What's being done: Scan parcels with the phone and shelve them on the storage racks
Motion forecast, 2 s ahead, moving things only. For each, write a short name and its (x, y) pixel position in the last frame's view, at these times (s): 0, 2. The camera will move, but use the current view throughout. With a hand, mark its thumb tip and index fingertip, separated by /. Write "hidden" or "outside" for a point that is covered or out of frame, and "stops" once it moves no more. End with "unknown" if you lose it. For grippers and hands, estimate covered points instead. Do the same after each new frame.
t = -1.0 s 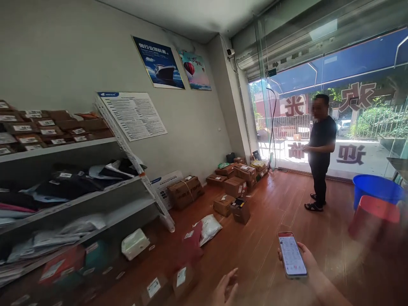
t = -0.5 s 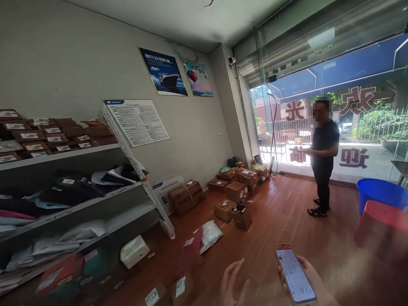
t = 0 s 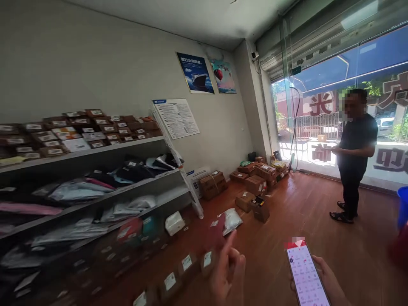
left hand: (221, 248)/(216, 228) (156, 240)/(183, 193)
right hand: (304, 255)/(291, 268) (298, 266)/(292, 271)

